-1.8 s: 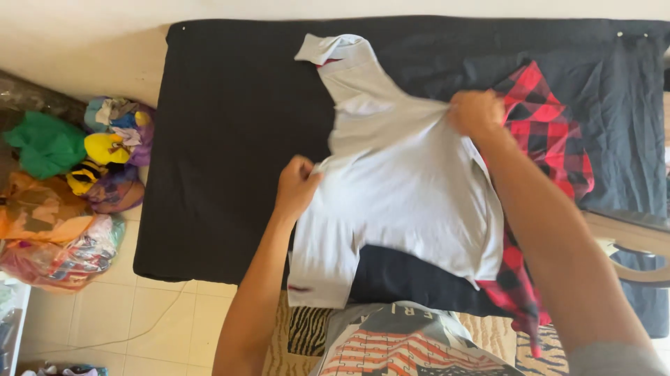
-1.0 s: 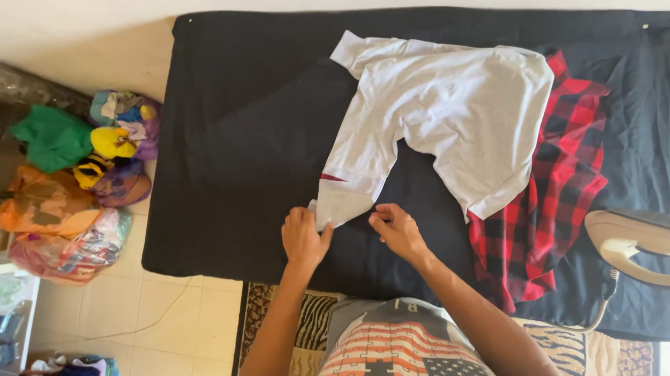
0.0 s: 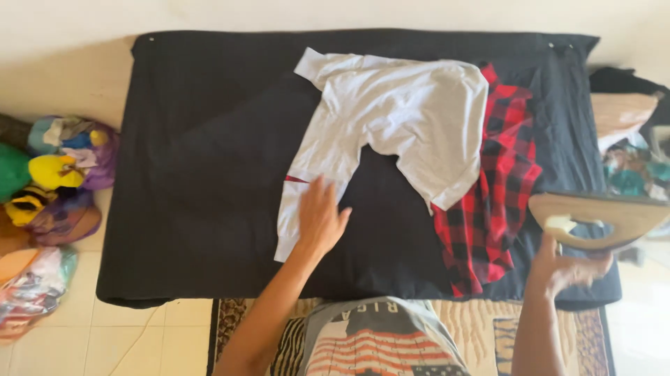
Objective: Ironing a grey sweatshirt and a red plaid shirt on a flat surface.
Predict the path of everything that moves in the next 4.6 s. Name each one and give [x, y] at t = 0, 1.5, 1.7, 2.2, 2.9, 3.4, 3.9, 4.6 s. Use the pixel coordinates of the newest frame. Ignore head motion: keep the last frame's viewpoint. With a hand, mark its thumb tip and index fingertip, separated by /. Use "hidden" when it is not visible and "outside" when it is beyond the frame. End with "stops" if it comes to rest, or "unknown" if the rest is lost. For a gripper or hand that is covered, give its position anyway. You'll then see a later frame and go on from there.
cream and purple clothes iron: [595, 219] [322, 147] [324, 148] [299, 181] [301, 190] [301, 216] [304, 246] [312, 242]
left hand: [348, 207]/[334, 182] [314, 232]/[287, 211] [315, 233]/[287, 211] [314, 234]/[286, 212] [304, 249]/[269, 233] [298, 252]/[266, 236] [253, 243]/[230, 232] [245, 229]/[233, 220]
right hand: [556, 232]/[613, 247] [329, 137]/[346, 137] [331, 138]/[347, 138] [311, 175]/[329, 168] [315, 191]/[331, 181] [318, 217]/[332, 206] [317, 256]/[328, 244] [327, 256]/[337, 243]

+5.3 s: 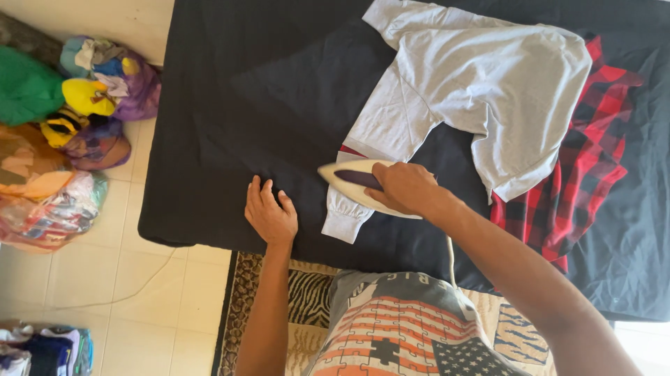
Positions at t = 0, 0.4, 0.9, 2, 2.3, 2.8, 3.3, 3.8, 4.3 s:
grey sweatshirt with attached red plaid hem: [497, 81] [497, 81] [497, 81] [497, 81] [497, 81] [497, 81] [497, 81] [497, 81] [465, 88]
cream and purple clothes iron: [371, 186] [357, 209] [379, 156] [401, 123] [401, 123] [406, 141] [632, 249] outside outside
left hand: [282, 192]/[271, 181] [281, 191]/[270, 180] [280, 195]/[269, 184] [372, 152]/[358, 124] [372, 155]/[357, 127] [371, 156]/[358, 129] [358, 153]/[346, 124] [346, 135]/[334, 121] [324, 138]/[312, 137]
right hand: [371, 193]/[388, 183] [361, 212]/[373, 200] [376, 162]/[395, 157] [400, 110]/[419, 110] [401, 111]/[420, 111] [404, 135]/[423, 136] [651, 287]/[652, 269] outside outside

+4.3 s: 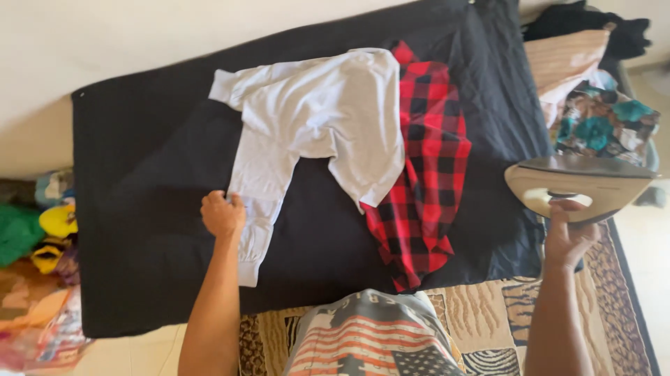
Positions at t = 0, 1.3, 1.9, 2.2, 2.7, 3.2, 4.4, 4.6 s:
grey sweatshirt with attached red plaid hem: [330, 115] [343, 236] [336, 242] [330, 256] [319, 260] [294, 249] [311, 247] [311, 247]
cream and purple clothes iron: [576, 188] [550, 191] stops
left hand: [233, 194]/[223, 197] outside [270, 260]/[264, 263] [237, 282]/[236, 287] [259, 240]/[254, 243] [223, 221]/[217, 222] [281, 179]/[244, 157] [289, 202]/[250, 189]
right hand: [559, 211]/[558, 205] [449, 310]/[452, 300] [347, 173]/[349, 158] [402, 214]/[419, 208] [302, 133]/[315, 122] [306, 69]/[312, 69] [299, 141]/[307, 123] [283, 114]/[295, 88]

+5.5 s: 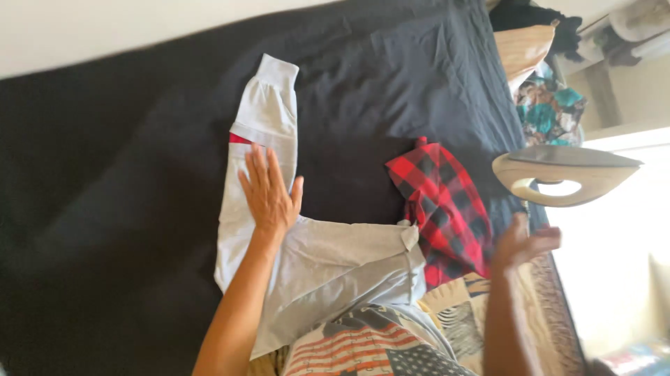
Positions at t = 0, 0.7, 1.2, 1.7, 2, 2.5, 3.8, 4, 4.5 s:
cream and purple clothes iron: [562, 174] [471, 158] [279, 189] [278, 180] [276, 173] [278, 195] [300, 131] [310, 122] [302, 113]
left hand: [304, 178]/[274, 150] [255, 182]/[214, 168] [309, 224]/[254, 217] [306, 227]/[250, 219] [305, 228]/[249, 220] [299, 228]/[248, 223] [302, 174]/[266, 156] [302, 172]/[264, 155] [300, 145]/[265, 127]
right hand: [518, 211]/[557, 222] [495, 162]/[504, 149] [272, 181]/[287, 167] [275, 167]/[293, 156] [272, 161]/[291, 150] [284, 191]/[294, 175] [299, 123]/[317, 109] [302, 106]/[324, 92] [302, 100]/[320, 87]

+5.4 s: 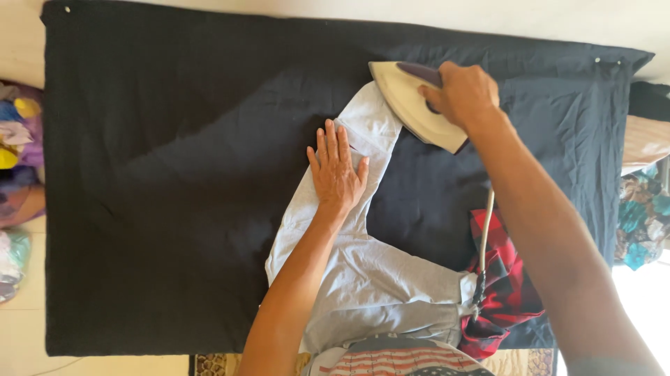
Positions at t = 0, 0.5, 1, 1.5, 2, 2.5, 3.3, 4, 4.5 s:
grey sweatshirt with attached red plaid hem: [379, 290] [379, 290] [379, 290] [379, 290] [379, 290] [379, 290] [379, 290] [379, 290] [365, 261]
cream and purple clothes iron: [417, 104] [392, 115] [358, 163] [336, 183] [359, 182] outside [632, 262] [620, 256] [620, 256]
left hand: [365, 158]/[339, 127] [365, 156]/[340, 125] [320, 174]/[279, 155] [335, 234]/[289, 207] [331, 233]/[286, 205] [323, 224]/[275, 196] [294, 216]/[258, 194] [297, 206]/[266, 186] [301, 147]/[286, 147]
right hand: [426, 84]/[450, 83] [402, 102]/[422, 98] [377, 160]/[390, 156] [349, 187]/[359, 176] [370, 178]/[389, 165] outside [625, 286]/[627, 283] [618, 297]/[647, 287] [500, 208]/[529, 200]

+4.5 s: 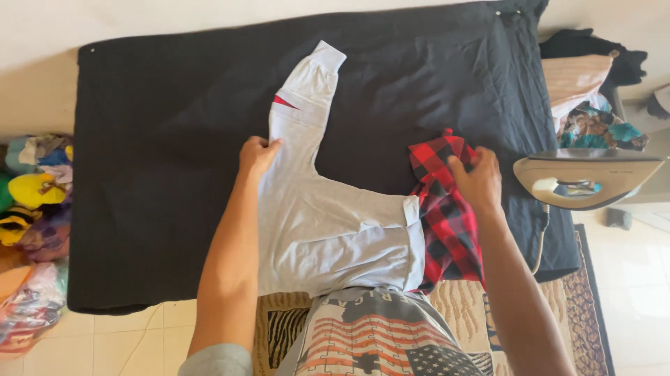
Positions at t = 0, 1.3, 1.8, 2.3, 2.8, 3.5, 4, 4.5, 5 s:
grey sweatshirt with attached red plaid hem: [340, 230] [325, 151] [325, 148] [321, 176] [322, 180] [335, 166] [333, 163] [335, 163] [340, 160]
left hand: [278, 144]/[267, 148] [234, 211]/[209, 206] [214, 282]/[215, 287] [257, 203]/[244, 193] [407, 88]/[390, 83] [375, 44]/[365, 32] [372, 131]/[378, 110] [365, 86]/[366, 87] [380, 76]/[380, 73]
right hand: [451, 161]/[479, 152] [424, 192]/[451, 168] [460, 252]/[453, 243] [438, 228]/[455, 216] [453, 217]/[482, 219] [482, 243]/[492, 253] [405, 167]/[419, 152] [405, 155]/[403, 157] [406, 151]/[408, 155]

